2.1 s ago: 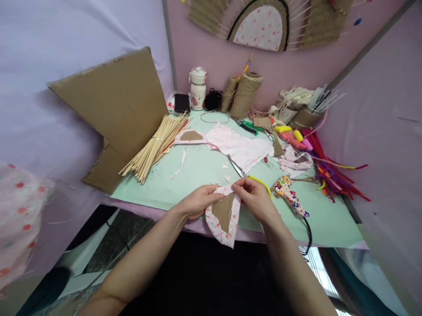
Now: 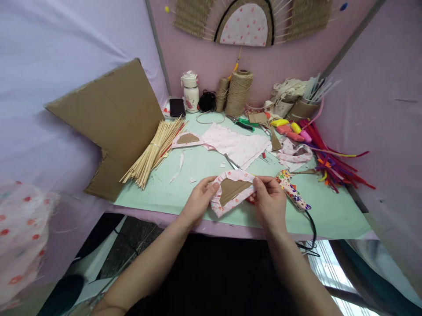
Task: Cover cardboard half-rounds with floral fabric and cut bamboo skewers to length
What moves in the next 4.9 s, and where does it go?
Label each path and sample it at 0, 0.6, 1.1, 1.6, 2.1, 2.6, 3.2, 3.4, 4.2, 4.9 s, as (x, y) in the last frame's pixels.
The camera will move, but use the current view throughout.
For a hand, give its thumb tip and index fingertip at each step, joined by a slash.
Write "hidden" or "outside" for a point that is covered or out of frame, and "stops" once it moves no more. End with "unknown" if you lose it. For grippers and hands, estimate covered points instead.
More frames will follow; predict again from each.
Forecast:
floral fabric-covered cardboard half-round with gathered edge: (231, 191) (232, 199) (228, 204) (209, 176) (213, 189) (212, 193) (206, 191) (205, 192) (223, 190) (199, 148)
left hand: (215, 184)/(217, 180) (223, 201)/(222, 197) (212, 183)/(216, 200) (197, 171)/(199, 175) (209, 221)/(207, 182) (213, 230)/(207, 183) (193, 199)/(183, 166) (175, 192)/(165, 171) (192, 164)/(201, 178) (188, 161)/(188, 155)
right hand: (250, 181)/(250, 184) (263, 176)/(241, 185) (236, 189)/(241, 202) (261, 177)/(238, 179) (230, 194)/(225, 185) (205, 221)/(210, 184) (206, 214)/(205, 179) (205, 212)/(201, 178) (227, 169)/(207, 194) (199, 178)/(200, 176)

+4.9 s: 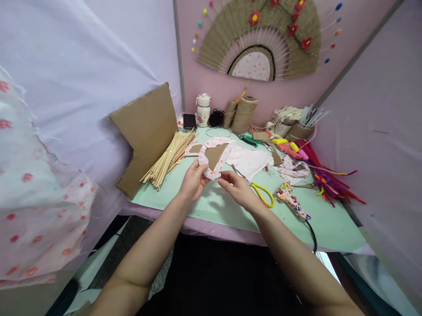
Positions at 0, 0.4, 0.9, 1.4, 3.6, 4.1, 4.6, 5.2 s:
floral fabric-covered cardboard half-round with gathered edge: (215, 156) (187, 159) (189, 163) (189, 164) (264, 176) (238, 175) (216, 184) (216, 184)
floral fabric-covered cardboard half-round: (194, 149) (194, 149) hidden hidden (201, 148) (204, 149) (217, 152) (222, 166)
left hand: (206, 167)/(205, 161) (180, 170)/(178, 165) (183, 174)/(180, 168) (182, 175)/(180, 168) (193, 154)/(187, 144) (198, 148)/(193, 147) (206, 148)/(204, 149) (213, 153)/(213, 158)
right hand: (213, 182)/(213, 181) (237, 178)/(230, 177) (239, 197)/(233, 199) (230, 194)/(227, 199) (258, 184)/(254, 178) (238, 175)/(236, 167) (223, 173)/(234, 163) (231, 163)/(232, 161)

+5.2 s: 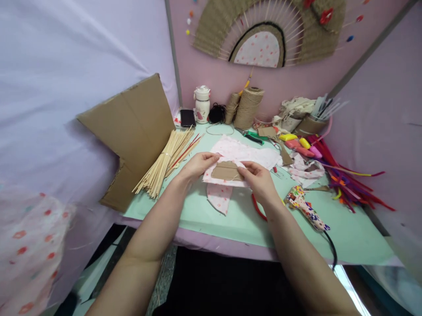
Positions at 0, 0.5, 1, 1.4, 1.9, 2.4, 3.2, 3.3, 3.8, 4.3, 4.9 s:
floral fabric-covered cardboard half-round with gathered edge: (220, 197) (224, 190) (217, 167) (214, 158) (225, 183) hidden hidden hidden (227, 185) (233, 181) (230, 180)
floral fabric-covered cardboard half-round: (227, 172) (254, 163) (253, 162) (254, 151) (236, 177) (234, 183) (231, 164) (233, 163) (224, 188) (228, 186) (225, 185)
left hand: (216, 156)/(216, 161) (223, 192)/(224, 173) (203, 155)/(205, 147) (202, 146)/(201, 139) (221, 161)/(222, 156) (227, 165)/(227, 160) (217, 155)/(215, 147) (220, 156)/(218, 149) (216, 196)/(214, 182) (218, 190)/(219, 188) (218, 191)/(215, 186)
right hand: (238, 167)/(238, 163) (265, 164)/(268, 162) (258, 168)/(262, 158) (266, 174)/(264, 153) (239, 159)/(239, 167) (230, 162)/(229, 167) (308, 262)/(292, 250) (304, 259)/(290, 230) (230, 195)/(226, 187) (229, 186)/(227, 179) (229, 186)/(227, 180)

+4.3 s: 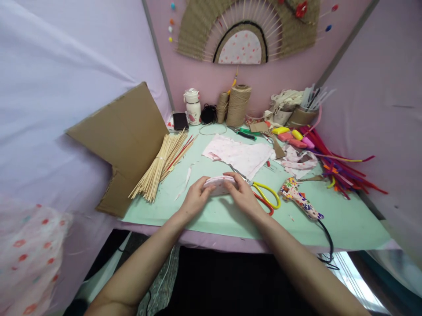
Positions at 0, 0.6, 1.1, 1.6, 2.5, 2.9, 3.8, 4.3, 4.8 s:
floral fabric-covered cardboard half-round with gathered edge: (220, 178) (217, 178) (217, 179) (218, 192) (219, 194) (219, 181) hidden hidden (223, 186)
floral fabric-covered cardboard half-round: (220, 183) (217, 183) (217, 185) (218, 188) (219, 190) (219, 187) (212, 171) (220, 180) (223, 181)
left hand: (210, 188)/(211, 187) (210, 190)/(207, 185) (212, 190)/(202, 189) (211, 195)/(202, 193) (212, 196)/(203, 194) (212, 193)/(204, 190) (207, 174)/(207, 172) (216, 179)/(215, 182) (214, 173)/(217, 182)
right hand: (220, 183)/(219, 177) (220, 184)/(218, 178) (216, 190)/(217, 179) (228, 195)/(227, 184) (230, 194)/(228, 192) (224, 193)/(222, 176) (240, 169)/(234, 164) (229, 178)/(226, 167) (232, 184)/(229, 175)

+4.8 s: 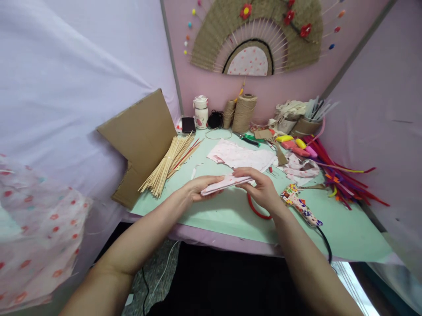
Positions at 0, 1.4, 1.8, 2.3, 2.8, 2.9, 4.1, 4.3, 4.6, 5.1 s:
floral fabric-covered cardboard half-round with gathered edge: (226, 186) (229, 180) (226, 179) (223, 180) (224, 181) (223, 181) (216, 173) (212, 171) (213, 185) (224, 189)
left hand: (218, 174)/(220, 183) (210, 177)/(204, 166) (206, 175)/(202, 171) (204, 173)/(203, 175) (204, 175)/(197, 168) (204, 172)/(201, 167) (206, 166)/(208, 167) (207, 161)/(207, 166) (214, 171)/(212, 174) (216, 200)/(222, 177)
right hand: (235, 185)/(232, 176) (241, 175)/(237, 178) (238, 177)/(236, 177) (234, 178)/(232, 178) (235, 178)/(234, 181) (235, 178)/(233, 182) (217, 200)/(217, 193) (228, 197)/(227, 192) (257, 203)/(258, 202) (255, 199)/(257, 198)

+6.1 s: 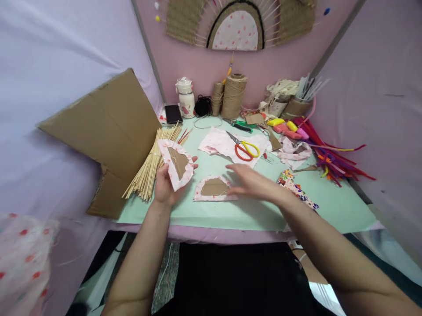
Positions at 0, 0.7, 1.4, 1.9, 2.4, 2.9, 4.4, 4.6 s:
floral fabric-covered cardboard half-round with gathered edge: (177, 163) (199, 162) stops
floral fabric-covered cardboard half-round: (215, 189) (236, 191) (235, 192) (238, 193) (237, 193) stops
left hand: (166, 164)/(179, 154) (192, 165)/(190, 159) (218, 201)/(217, 183) (232, 211)/(229, 186) (228, 206)/(225, 181) (221, 199)/(214, 176) (147, 158)/(145, 155) (148, 160)/(146, 154)
right hand: (224, 192)/(221, 168) (234, 208)/(236, 178) (234, 209)/(233, 179) (235, 210)/(236, 181) (236, 205)/(236, 180) (236, 204)/(237, 181) (239, 203)/(236, 191) (239, 203)/(236, 191)

